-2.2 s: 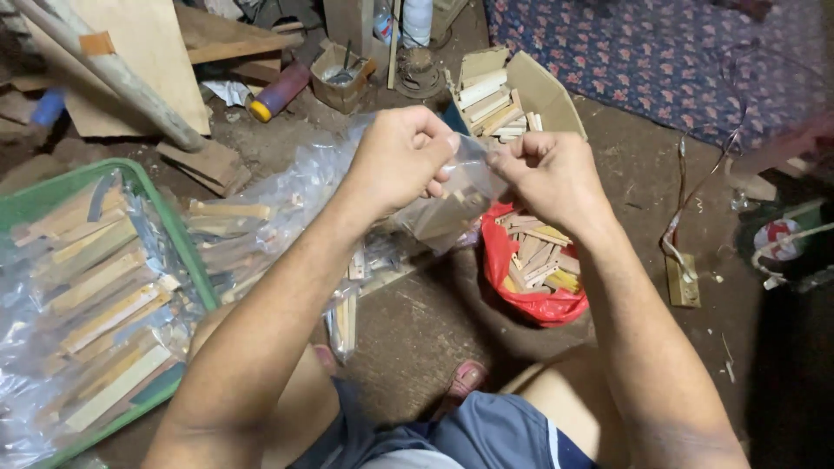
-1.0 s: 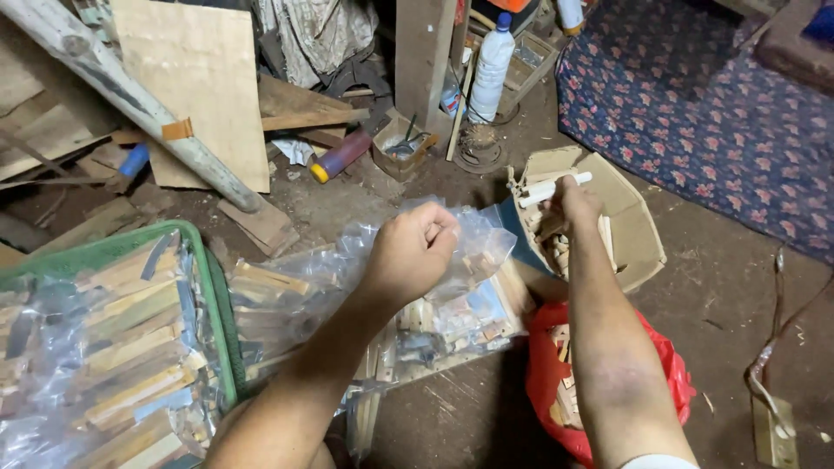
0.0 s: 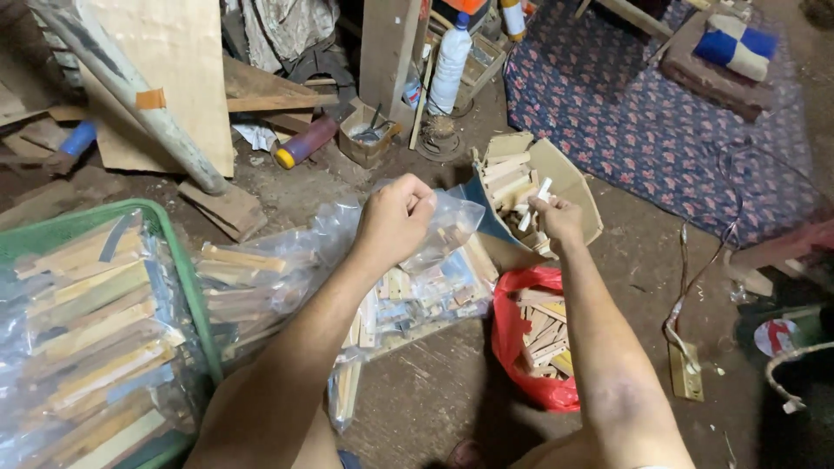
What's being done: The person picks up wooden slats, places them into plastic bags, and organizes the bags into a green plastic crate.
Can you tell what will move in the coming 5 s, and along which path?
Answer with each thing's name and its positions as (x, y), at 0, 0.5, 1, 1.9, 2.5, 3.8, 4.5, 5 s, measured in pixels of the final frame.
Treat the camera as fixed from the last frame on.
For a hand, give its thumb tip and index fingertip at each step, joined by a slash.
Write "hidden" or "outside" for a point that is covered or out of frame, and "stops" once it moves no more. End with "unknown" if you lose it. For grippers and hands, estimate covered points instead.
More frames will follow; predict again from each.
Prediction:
clear plastic bag of wooden slats: (446, 224) (443, 232) (435, 225) (436, 226) (428, 238) (410, 176) (412, 262) (403, 252)
pale white wooden slat: (534, 205) (505, 181) (528, 152) (533, 174) hidden hidden hidden hidden
left hand: (427, 204)/(430, 204) (427, 200)/(429, 201) (414, 197)/(418, 197) (428, 189)/(431, 190) (411, 194)/(413, 195) (450, 301)/(422, 255) (432, 367)/(427, 325) (413, 300)/(397, 258)
right hand: (533, 199)/(540, 210) (515, 170)/(532, 158) (534, 143)/(525, 152) (564, 165)/(572, 161) (439, 208)/(442, 189) (429, 295)/(423, 270) (468, 323)/(497, 318) (475, 306)/(434, 283)

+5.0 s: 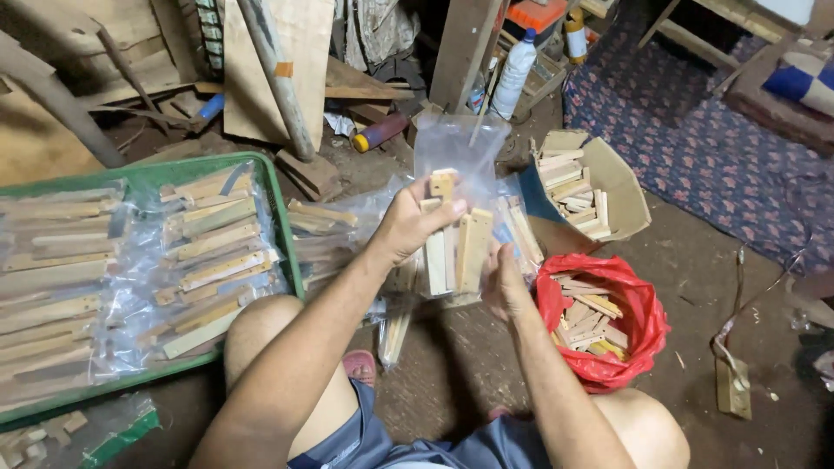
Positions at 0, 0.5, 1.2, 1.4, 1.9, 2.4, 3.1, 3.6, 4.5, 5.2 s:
clear plastic bag of wooden slats: (455, 221) (437, 207) (129, 266) (67, 336) (24, 378) (24, 378) (24, 378) (24, 378) (24, 378) hidden
clear plastic bag of wooden slats: hidden hidden hidden hidden hidden (396, 227) (403, 239) (433, 260) (479, 269) (488, 267)
left hand: (467, 207)/(457, 182) (360, 147)/(372, 141) outside outside (32, 212)/(14, 204) (383, 189)/(380, 183) (366, 211)/(364, 209) (425, 211)/(430, 217) (477, 253)/(479, 254) (476, 253)/(474, 255)
right hand: (514, 242)/(481, 231) (463, 240)/(446, 244) (147, 282)/(157, 286) (82, 340)/(103, 339) (241, 272)/(238, 277) (434, 275)/(433, 280) (415, 286)/(420, 278) (437, 299)/(447, 279) (497, 266)/(498, 263) (499, 282)/(511, 283)

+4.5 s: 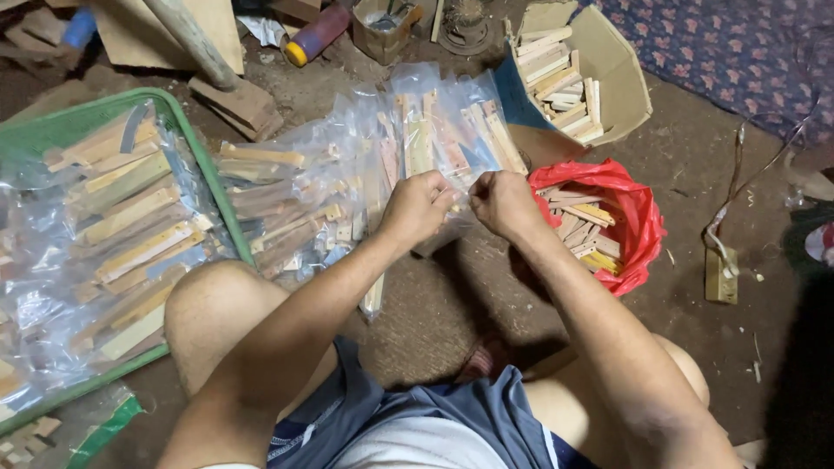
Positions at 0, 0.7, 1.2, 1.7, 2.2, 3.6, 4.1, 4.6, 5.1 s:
clear plastic bag of wooden slats: (452, 219) (462, 222) (483, 240) (477, 232) (491, 229) (480, 228) (493, 222) (506, 234) (504, 229)
thin brown wooden slat: hidden hidden hidden hidden hidden (503, 221) (508, 196) hidden hidden
thin brown wooden slat: hidden hidden hidden hidden hidden hidden hidden (566, 247) (587, 183)
left hand: (449, 196)/(451, 195) (447, 198)/(445, 199) (470, 230)/(468, 230) (461, 227)/(454, 230) (474, 220)/(466, 221) (477, 206)/(473, 209) (477, 210)/(476, 211) (491, 221)/(488, 222) (490, 216)/(485, 221)
right hand: (473, 202)/(475, 197) (477, 229)/(491, 225) (503, 229)/(502, 222) (488, 228)/(493, 226) (529, 192)/(525, 199) (543, 219)/(541, 211) (530, 185)/(530, 181) (554, 264)/(566, 267) (651, 190)/(645, 188)

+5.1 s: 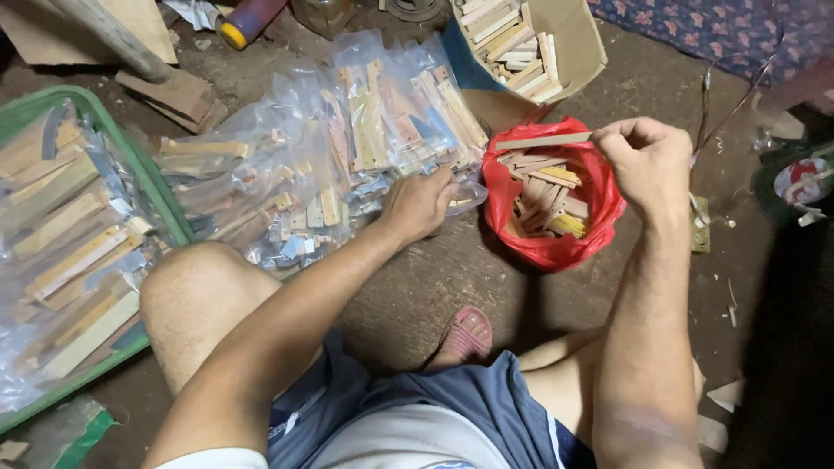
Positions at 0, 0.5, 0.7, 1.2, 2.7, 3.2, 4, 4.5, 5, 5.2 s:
clear plastic bag of wooden slats: (463, 195) (463, 198) (460, 198) (462, 171) (444, 81) (444, 79) (452, 73) (455, 66) (429, 79) (422, 80)
thin brown wooden slat: (543, 139) (468, 180) hidden hidden hidden hidden hidden hidden hidden hidden
light wooden slat: hidden hidden hidden hidden hidden (516, 40) outside outside hidden hidden
left hand: (452, 184)/(447, 191) (452, 192)/(448, 190) (451, 190)/(447, 189) (487, 73)/(497, 76) outside outside outside outside outside (430, 70)/(402, 21)
right hand: (608, 139)/(601, 138) (467, 203)/(478, 198) (463, 212)/(465, 207) (560, 73)/(559, 78) outside (526, 25)/(537, 38) outside outside (454, 6)/(447, 15) outside/(442, 16)

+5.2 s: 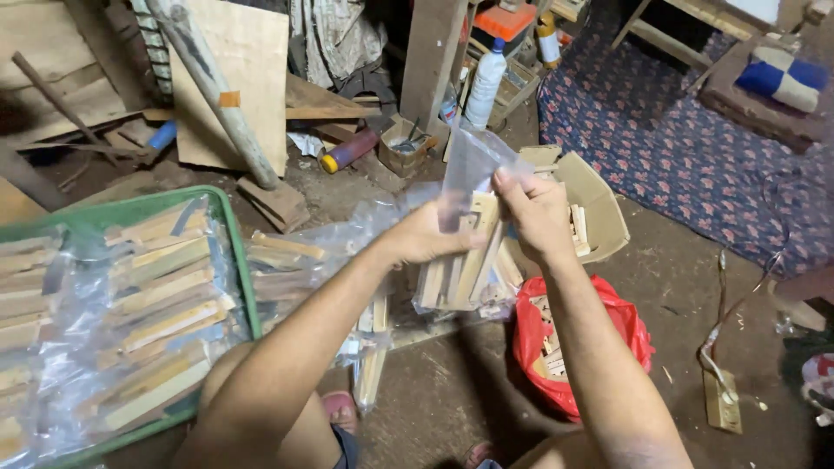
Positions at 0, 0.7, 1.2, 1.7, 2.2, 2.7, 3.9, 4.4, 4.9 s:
clear plastic bag of wooden slats: (467, 228) (385, 179) (236, 239) (49, 371) outside outside outside outside hidden
clear plastic bag of wooden slats: (369, 375) (369, 375) (369, 375) (369, 375) (369, 375) (369, 375) (405, 360) (426, 337) (453, 341)
left hand: (490, 239)/(468, 198) (376, 226)/(362, 201) (38, 267)/(54, 261) outside outside (308, 246)/(293, 222) (392, 301)/(379, 288) (428, 312)/(431, 299) (438, 321)/(433, 303)
right hand: (499, 171)/(502, 203) (431, 269)/(408, 276) (238, 310)/(233, 312) (13, 435)/(44, 434) (99, 394)/(96, 389) (444, 305)/(446, 317) (416, 363)/(419, 354) (443, 324)/(447, 327) (484, 332)/(483, 341)

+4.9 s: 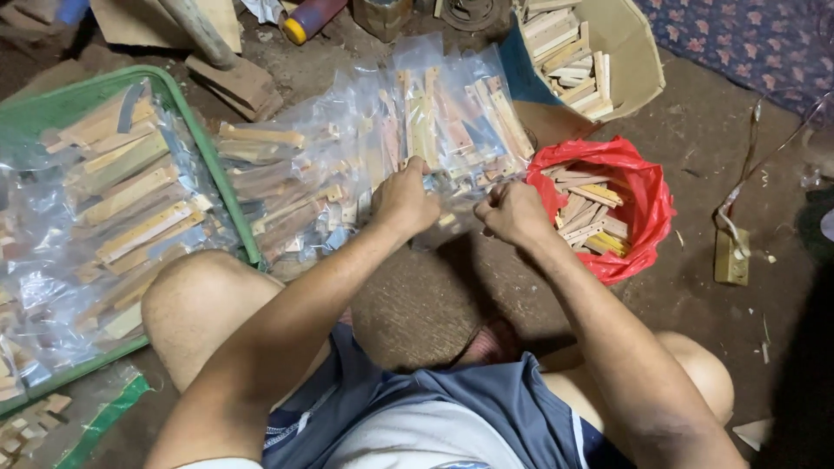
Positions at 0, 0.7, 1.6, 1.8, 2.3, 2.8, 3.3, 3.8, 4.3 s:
clear plastic bag of wooden slats: (453, 219) (477, 204) (478, 223) (482, 222) (472, 219) (491, 219) (484, 219) (470, 217) (477, 204)
thin brown wooden slat: hidden (580, 219) (585, 170) (553, 166) hidden hidden hidden hidden hidden
thin brown wooden slat: hidden hidden hidden hidden hidden (576, 215) (586, 171) (483, 194) hidden
left hand: (436, 199)/(429, 180) (458, 202)/(456, 206) (465, 200)/(461, 214) (468, 197)/(462, 210) (468, 199)/(460, 206) (470, 201)/(465, 206) (466, 202)/(459, 207) (465, 197)/(458, 203) (463, 193)/(456, 198)
right hand: (485, 206)/(485, 216) (592, 197)/(593, 197) (630, 151)/(631, 155) (599, 154)/(605, 145) (469, 230)/(469, 222) (567, 227)/(572, 228) (629, 164)/(632, 163) (479, 213)/(480, 205) (495, 208)/(484, 206)

